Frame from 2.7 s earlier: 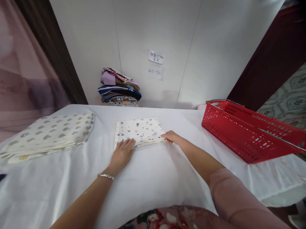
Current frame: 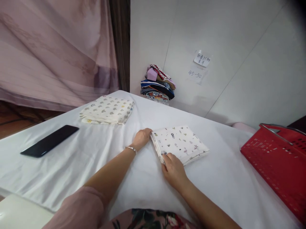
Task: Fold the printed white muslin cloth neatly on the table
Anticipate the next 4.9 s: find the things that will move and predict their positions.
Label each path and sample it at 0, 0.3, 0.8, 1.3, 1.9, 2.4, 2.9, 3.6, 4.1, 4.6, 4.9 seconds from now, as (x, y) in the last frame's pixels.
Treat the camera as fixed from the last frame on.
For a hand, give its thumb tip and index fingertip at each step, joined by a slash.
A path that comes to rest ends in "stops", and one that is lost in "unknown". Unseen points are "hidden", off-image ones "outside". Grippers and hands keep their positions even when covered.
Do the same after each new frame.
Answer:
white muslin cloth with small colorful prints: (179, 144) (179, 145) (181, 145) (181, 146) (181, 145) (181, 145) (180, 146) (185, 144) stops
left hand: (149, 133)/(153, 132) (148, 134)/(152, 130) (151, 139)/(156, 138) (150, 140)/(154, 137) (153, 139)/(156, 138) (151, 139)/(154, 139) (150, 142)/(155, 139) (161, 151)/(161, 150) (161, 149)/(162, 152) (161, 155)/(164, 149) (160, 153)/(163, 150)
right hand: (165, 164)/(163, 162) (165, 166)/(162, 161) (177, 169)/(173, 166) (174, 169)/(172, 165) (171, 165)/(170, 162) (172, 165)/(169, 164) (177, 172)/(170, 164) (185, 169)/(181, 163) (171, 156)/(169, 156) stops

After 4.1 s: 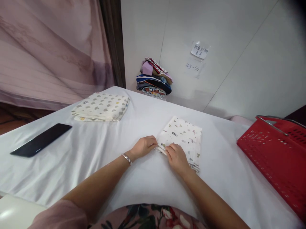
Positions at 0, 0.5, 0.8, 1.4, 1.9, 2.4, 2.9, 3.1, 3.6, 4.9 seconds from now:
white muslin cloth with small colorful prints: (182, 141) (181, 141) (182, 141) (181, 141) (182, 140) (182, 140) (181, 141) (180, 141) (180, 140) (172, 145)
left hand: (157, 145)/(158, 147) (157, 150)/(160, 145) (156, 148)/(159, 146) (157, 147)/(158, 147) (159, 149)/(161, 146) (159, 146)/(160, 147) (157, 145)/(160, 146) (157, 145)/(159, 146) (155, 144)/(157, 147) (170, 145)/(170, 135)
right hand: (167, 151)/(165, 151) (168, 151)/(165, 152) (168, 151)/(164, 152) (165, 152)/(164, 150) (165, 151)/(164, 150) (165, 150)/(164, 151) (167, 151)/(164, 151) (167, 153)/(165, 152) (187, 166)/(180, 160) (194, 139)/(189, 137)

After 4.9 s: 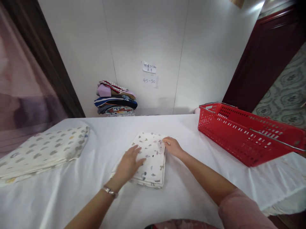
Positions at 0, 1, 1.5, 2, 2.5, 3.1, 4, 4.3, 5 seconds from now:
white muslin cloth with small colorful prints: (146, 158) (147, 162) (135, 152) (137, 149) (136, 148) (133, 154) (131, 156) (131, 157) (132, 163)
left hand: (143, 159)/(142, 149) (129, 160)/(125, 154) (119, 155)/(112, 149) (125, 158)/(124, 151) (122, 157)/(113, 152) (146, 166)/(143, 160) (141, 179)/(147, 162) (140, 175)/(143, 160) (142, 188)/(144, 177)
right hand: (164, 142)/(160, 142) (162, 142)/(163, 140) (138, 136)/(137, 130) (143, 149)/(142, 144) (150, 164)/(149, 154) (152, 165)/(149, 158) (152, 166)/(149, 159) (153, 165)/(150, 159) (151, 168)/(149, 164)

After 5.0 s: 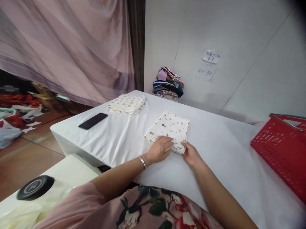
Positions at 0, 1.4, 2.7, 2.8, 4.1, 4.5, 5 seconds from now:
left hand: (171, 149)/(175, 144) (144, 136)/(147, 133) (151, 139)/(154, 138) stops
right hand: (181, 143)/(180, 139) (181, 144)/(181, 140) (163, 145)/(163, 147) stops

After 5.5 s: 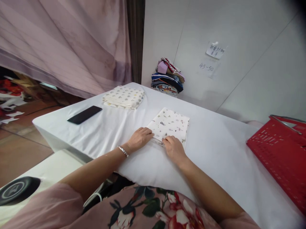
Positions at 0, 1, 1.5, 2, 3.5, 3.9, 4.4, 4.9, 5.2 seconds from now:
left hand: (152, 135)/(154, 136) (146, 134)/(147, 134) (143, 133)/(145, 132) (142, 134)/(145, 131) (166, 154)/(171, 139) (164, 153)/(171, 140) (165, 154)/(171, 139) (165, 153)/(172, 139) (165, 150)/(171, 139)
right hand: (166, 142)/(163, 140) (167, 146)/(162, 140) (167, 145)/(161, 140) (167, 145)/(161, 140) (156, 127)/(156, 120) (157, 121)/(157, 115) (170, 116)/(171, 112) (177, 116)/(178, 113) (178, 119)/(180, 116)

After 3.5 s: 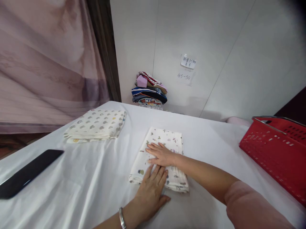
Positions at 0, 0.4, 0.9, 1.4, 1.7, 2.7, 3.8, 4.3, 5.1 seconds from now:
white muslin cloth with small colorful prints: (161, 158) (160, 158) (159, 158) (160, 157) (160, 157) (179, 150) (184, 149) stops
left hand: (167, 199)/(169, 172) (165, 197)/(170, 173) (166, 197)/(170, 173) (166, 196)/(170, 173) (165, 191)/(170, 173) (156, 160)/(160, 157) (163, 166)/(161, 172) (162, 164)/(160, 171) (161, 172)/(160, 176)
right hand: (147, 161)/(145, 149) (148, 151)/(146, 141) (162, 139)/(161, 131) (169, 135)/(168, 130) (170, 138)/(171, 134) (196, 146)/(195, 143) (168, 172)/(165, 169) stops

